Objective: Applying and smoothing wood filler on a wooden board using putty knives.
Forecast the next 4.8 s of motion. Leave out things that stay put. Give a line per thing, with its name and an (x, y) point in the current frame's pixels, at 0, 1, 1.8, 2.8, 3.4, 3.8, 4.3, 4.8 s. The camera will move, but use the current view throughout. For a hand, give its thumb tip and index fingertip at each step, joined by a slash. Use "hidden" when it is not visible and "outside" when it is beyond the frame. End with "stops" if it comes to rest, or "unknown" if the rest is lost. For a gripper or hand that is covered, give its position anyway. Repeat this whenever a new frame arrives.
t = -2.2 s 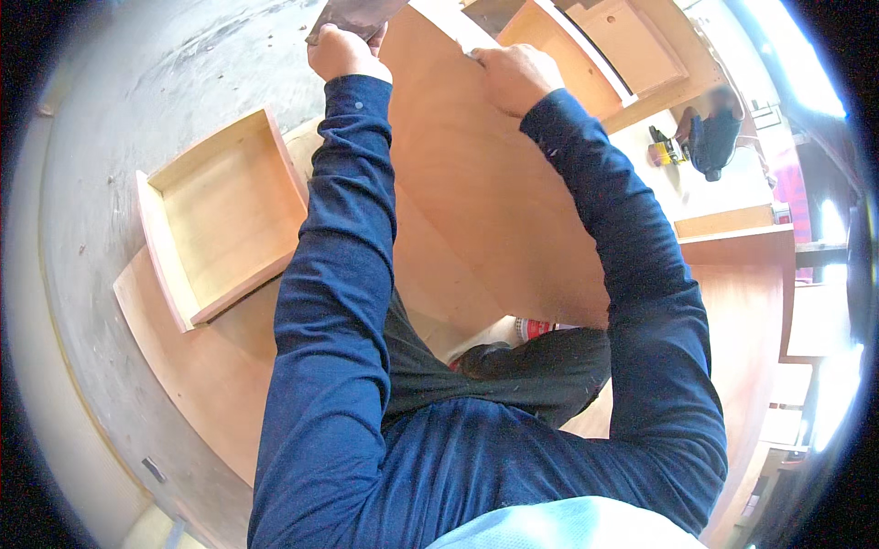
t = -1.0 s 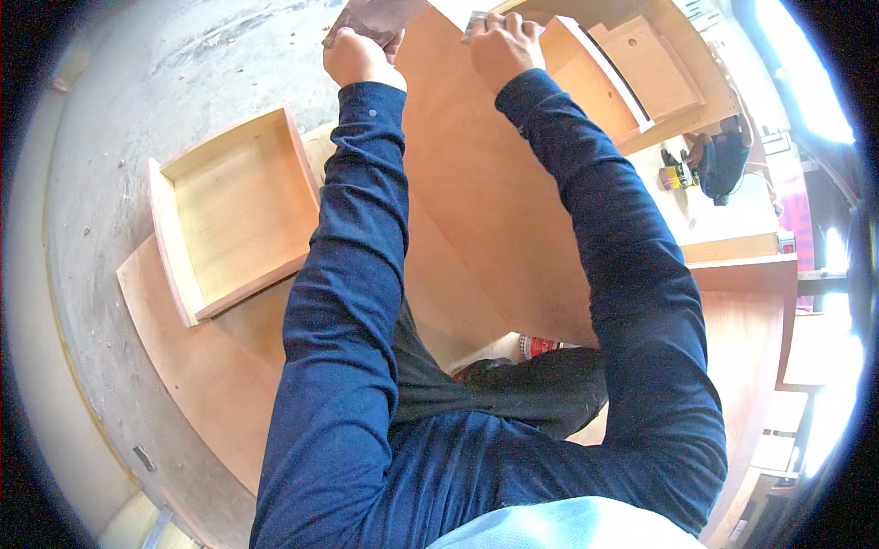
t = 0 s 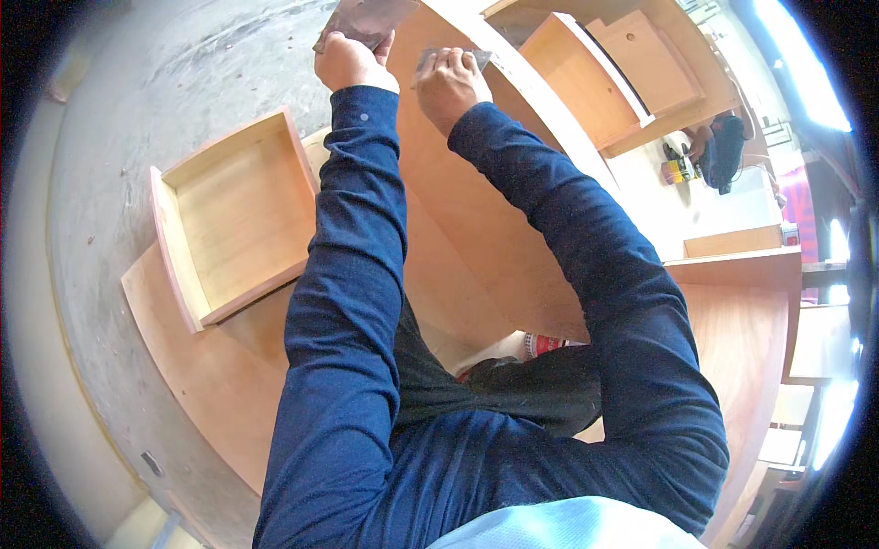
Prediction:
dark stained metal putty knife: (368, 19) (470, 40) (459, 36) (344, 3) (356, 7) (382, 22) (391, 25) (368, 27)
shiny metal putty knife: (453, 60) (536, 1) (519, 34) (439, 40) (459, 17) (516, 53) (532, 67) (468, 17)
left hand: (333, 34)/(335, 20) (436, 37)/(449, 25) (434, 13)/(432, 8) (302, 17)/(305, 9) (314, 12)/(314, 4) (348, 25)/(352, 11) (356, 24)/(364, 12) (333, 32)/(343, 22)
right hand: (437, 76)/(446, 56) (550, 10)/outside (542, 43)/(510, 18) (426, 57)/(431, 44) (484, 18)/(462, 16) (535, 52)/(508, 46) (540, 92)/(529, 70) (493, 21)/(460, 16)

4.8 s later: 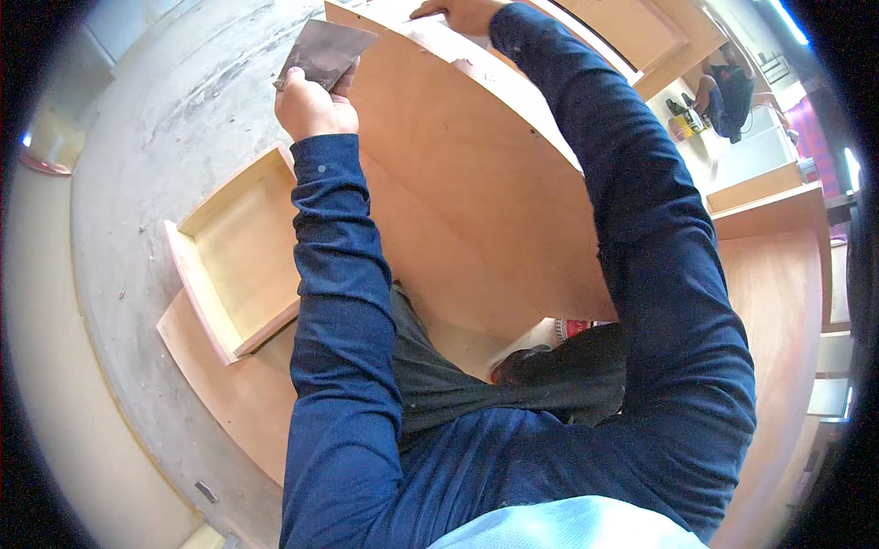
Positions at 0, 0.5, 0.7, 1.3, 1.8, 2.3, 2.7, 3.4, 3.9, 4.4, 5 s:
dark stained metal putty knife: (325, 54) (338, 45) (344, 44) (344, 51) (343, 48) (342, 52) (344, 55) (361, 59) (386, 63) (453, 98) (553, 199)
shiny metal putty knife: (426, 16) (486, 60) (529, 87) (550, 114) (497, 52) (568, 133) (607, 164) (557, 104) (595, 167) (654, 230) (598, 236)
left hand: (293, 67)/(302, 54) (305, 55)/(315, 43) (313, 55)/(322, 42) (312, 61)/(322, 50) (313, 59)/(328, 48) (308, 62)/(322, 51) (313, 63)/(327, 53) (327, 63)/(340, 57) (355, 58)/(362, 53) (416, 86)/(434, 79) (539, 195)/(551, 186)
right hand: (451, 14)/(418, 17) (518, 56)/(485, 56) (553, 86)/(530, 81) (578, 133)/(554, 120) (526, 47)/(490, 44) (604, 131)/(568, 122) (638, 173)/(608, 163) (584, 106)/(552, 99) (633, 167)/(594, 158) (676, 238)/(653, 228) (593, 268)/(598, 236)

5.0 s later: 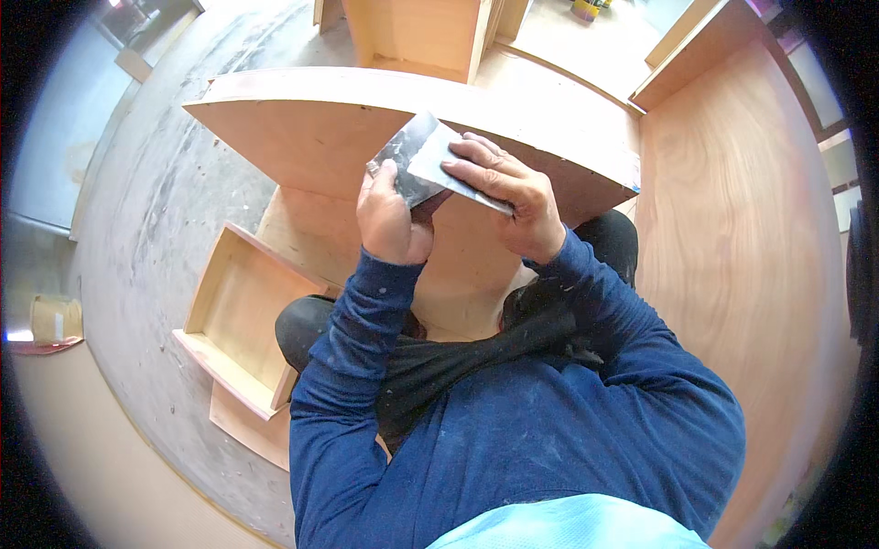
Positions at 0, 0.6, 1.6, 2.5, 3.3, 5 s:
dark stained metal putty knife: (409, 156) (321, 137) (327, 147) (289, 197) (237, 200) (239, 218)
shiny metal putty knife: (450, 165) (392, 94) (649, 172) (366, 182) (312, 147) (247, 141)
left hand: (390, 163)/(403, 146) (281, 151)/(293, 126) (289, 159)/(302, 142) (255, 216)/(255, 196) (215, 227)/(215, 208) (220, 244)/(220, 226)
right hand: (469, 196)/(447, 165) (436, 76)/(387, 85) (670, 181)/(643, 176) (389, 187)/(356, 171) (305, 149)/(310, 138) (261, 156)/(243, 137)

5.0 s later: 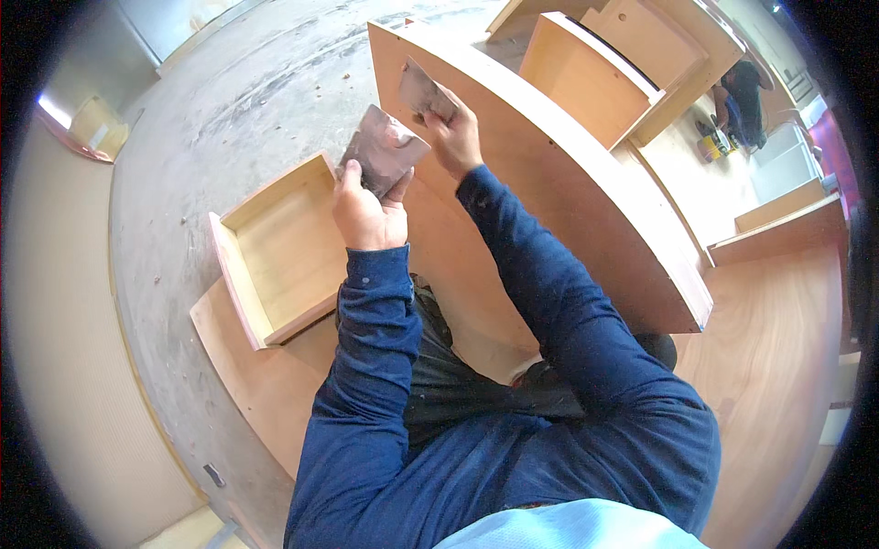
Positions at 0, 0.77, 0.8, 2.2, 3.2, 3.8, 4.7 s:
dark stained metal putty knife: (382, 152) (451, 142) (455, 137) (365, 86) (361, 87) stops
shiny metal putty knife: (424, 92) (520, 137) (518, 133) (505, 39) (512, 53) (498, 44) (535, 93)
left hand: (350, 162)/(357, 147) (413, 134)/(420, 127) (422, 130)/(426, 124) (339, 100)/(353, 84) (339, 100)/(352, 86) (338, 104)/(350, 89) (342, 97)/(354, 85)
right hand: (428, 114)/(423, 87) (564, 171)/(530, 131) (558, 161)/(517, 130) (543, 45)/(507, 47) (546, 57)/(503, 53) (549, 43)/(505, 43) (582, 78)/(538, 85)

